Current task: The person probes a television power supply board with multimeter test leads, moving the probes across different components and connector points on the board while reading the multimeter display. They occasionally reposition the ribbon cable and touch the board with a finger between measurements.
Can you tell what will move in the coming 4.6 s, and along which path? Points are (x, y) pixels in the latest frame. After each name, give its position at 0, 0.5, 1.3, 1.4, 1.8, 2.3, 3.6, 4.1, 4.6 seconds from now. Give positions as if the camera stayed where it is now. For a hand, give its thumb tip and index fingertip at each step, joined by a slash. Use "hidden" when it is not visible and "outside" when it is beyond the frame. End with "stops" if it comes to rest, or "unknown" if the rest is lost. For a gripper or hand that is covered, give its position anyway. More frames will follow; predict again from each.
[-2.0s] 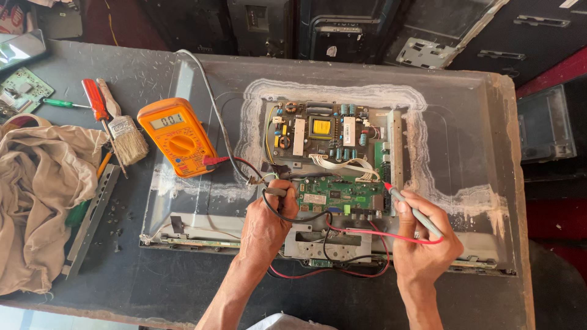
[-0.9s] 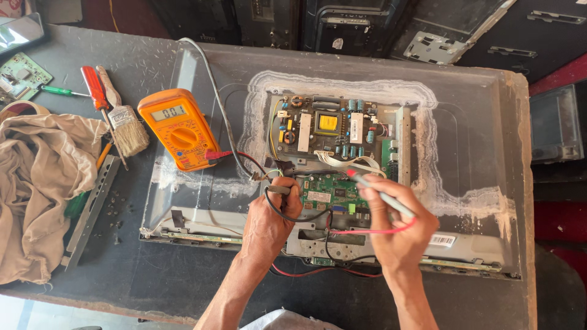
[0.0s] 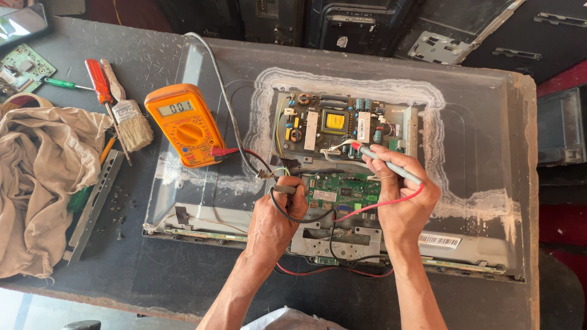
grey test probe with red tip and red lead: (385, 162) (385, 159) (390, 147) (391, 143) (403, 153) (409, 158) (392, 155) (410, 158) (425, 171)
right hand: (377, 160)/(378, 152) (376, 155)/(377, 148) (379, 142)/(383, 135) (380, 139)/(385, 131) (390, 151)/(393, 144) (398, 155)/(401, 147) (380, 151)/(382, 145) (398, 152)/(401, 147) (415, 163)/(418, 159)

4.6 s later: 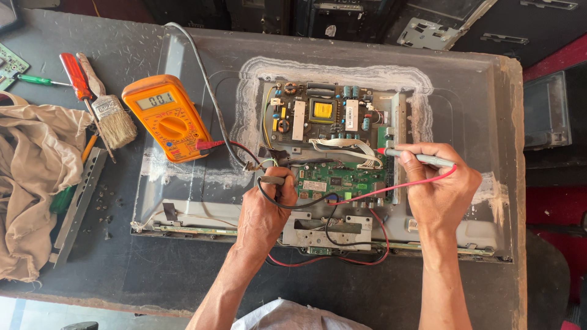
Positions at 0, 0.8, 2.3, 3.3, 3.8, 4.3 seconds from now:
grey test probe with red tip and red lead: (414, 157) (416, 176) (402, 186) stops
grey test probe with black lead: (273, 180) (273, 179) (279, 178) (272, 180) (287, 176) (273, 176)
right hand: (403, 149)/(407, 145) (406, 169)/(410, 166) (392, 176)/(397, 176) stops

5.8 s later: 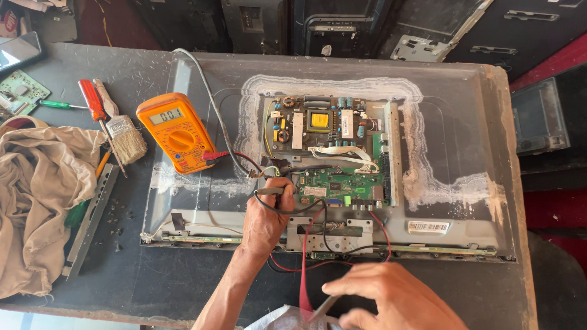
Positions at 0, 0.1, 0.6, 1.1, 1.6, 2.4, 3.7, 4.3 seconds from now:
grey test probe with red tip and red lead: (326, 306) (314, 301) stops
grey test probe with black lead: (271, 191) (272, 190) (275, 189) (279, 188) (280, 188) (280, 189) (282, 191) (285, 193)
white ribbon cable with connectors: (347, 151) (347, 151) (347, 151) (348, 159) (347, 161) (348, 156) (339, 154) (330, 157)
right hand: (344, 310)/(335, 286) (350, 277)/(341, 260) (366, 174)/(371, 143) (368, 168)/(372, 158) (369, 165)/(373, 159) (368, 155)/(370, 159) (375, 159)/(360, 144) (325, 161)/(332, 156)

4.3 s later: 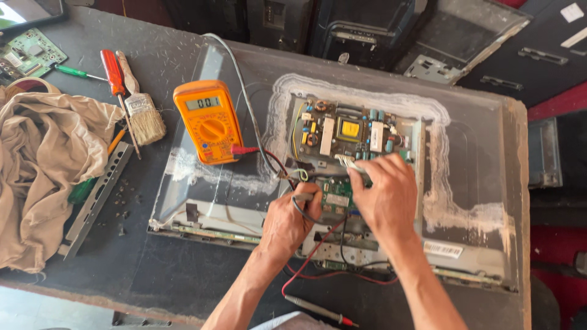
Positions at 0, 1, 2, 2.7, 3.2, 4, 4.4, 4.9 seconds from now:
grey test probe with black lead: (305, 197) (310, 211) hidden hidden (307, 225) (312, 215) stops
white ribbon cable with connectors: (359, 168) (362, 178) (361, 196) (355, 197) (351, 166) stops
left hand: (320, 196)/(315, 192) (323, 212)/(319, 203) (221, 140)/(211, 136) (232, 152)/(225, 148) (321, 219)/(317, 212) (327, 215)/(322, 204) (328, 209)/(322, 202) (329, 210)/(322, 201)
right hand: (348, 170)/(356, 166) (343, 172)/(359, 169) (351, 207)/(360, 199) (345, 201)/(358, 194) (349, 169)/(353, 169) (351, 166)/(354, 166) (347, 168)/(355, 169) (350, 169)/(356, 173)

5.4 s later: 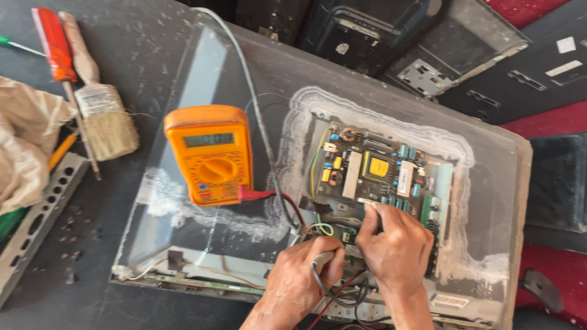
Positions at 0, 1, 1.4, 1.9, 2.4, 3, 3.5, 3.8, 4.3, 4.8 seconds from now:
grey test probe with black lead: (324, 258) (318, 249) (311, 244) (310, 244) (309, 269) (309, 260) (302, 290) (302, 289) (301, 289) (297, 290)
white ribbon cable with connectors: (371, 205) (397, 200) (385, 229) (399, 230) (395, 229) (385, 238) (406, 228) (401, 231) stops
left hand: (339, 257)/(335, 247) (341, 248)/(334, 241) (332, 245)/(325, 238) (330, 243)/(324, 238) (326, 260)/(329, 251) (311, 271)/(310, 267) (319, 269)/(318, 264) (325, 268)/(322, 262) stops
right hand: (371, 205)/(374, 207) (400, 203)/(395, 205) (387, 238)/(391, 233) (367, 273)/(378, 257) (361, 281)/(370, 256) (343, 285)/(355, 275) (345, 245)/(362, 255) (354, 240)/(368, 253) (349, 241)/(359, 246) (355, 252)/(368, 266)

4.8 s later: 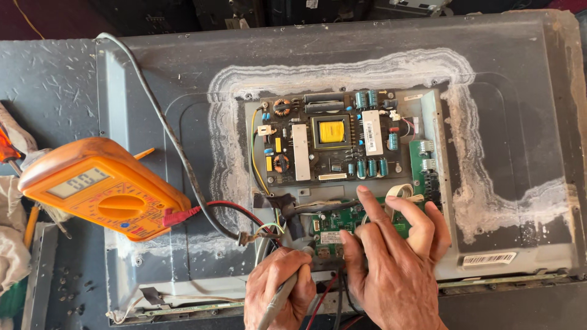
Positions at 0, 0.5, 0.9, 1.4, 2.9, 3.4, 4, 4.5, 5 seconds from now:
grey test probe with red tip and red lead: hidden hidden hidden hidden hidden hidden hidden (493, 280) (394, 229)
grey test probe with black lead: (281, 295) (284, 291) (279, 291) (278, 290) (274, 290) (275, 278) (284, 256) (284, 259) (286, 266)
white ribbon cable with connectors: (393, 197) (392, 194) (391, 195) (390, 197) (376, 206) stops
left hand: (312, 262)/(304, 255) (307, 262)/(301, 257) (305, 262)/(299, 257) (304, 262)/(298, 259) (303, 262)/(297, 257) (302, 256)/(299, 248) (309, 240)/(303, 234) (309, 241)/(303, 236) (312, 247)/(306, 239)
right hand: (345, 234)/(364, 246) (345, 240)/(364, 253) (344, 266)/(358, 250) (346, 268)/(357, 251) (354, 327)/(352, 311) outside/(352, 323) (379, 329)/(371, 315) (445, 238)/(462, 223) (376, 201)/(373, 189)

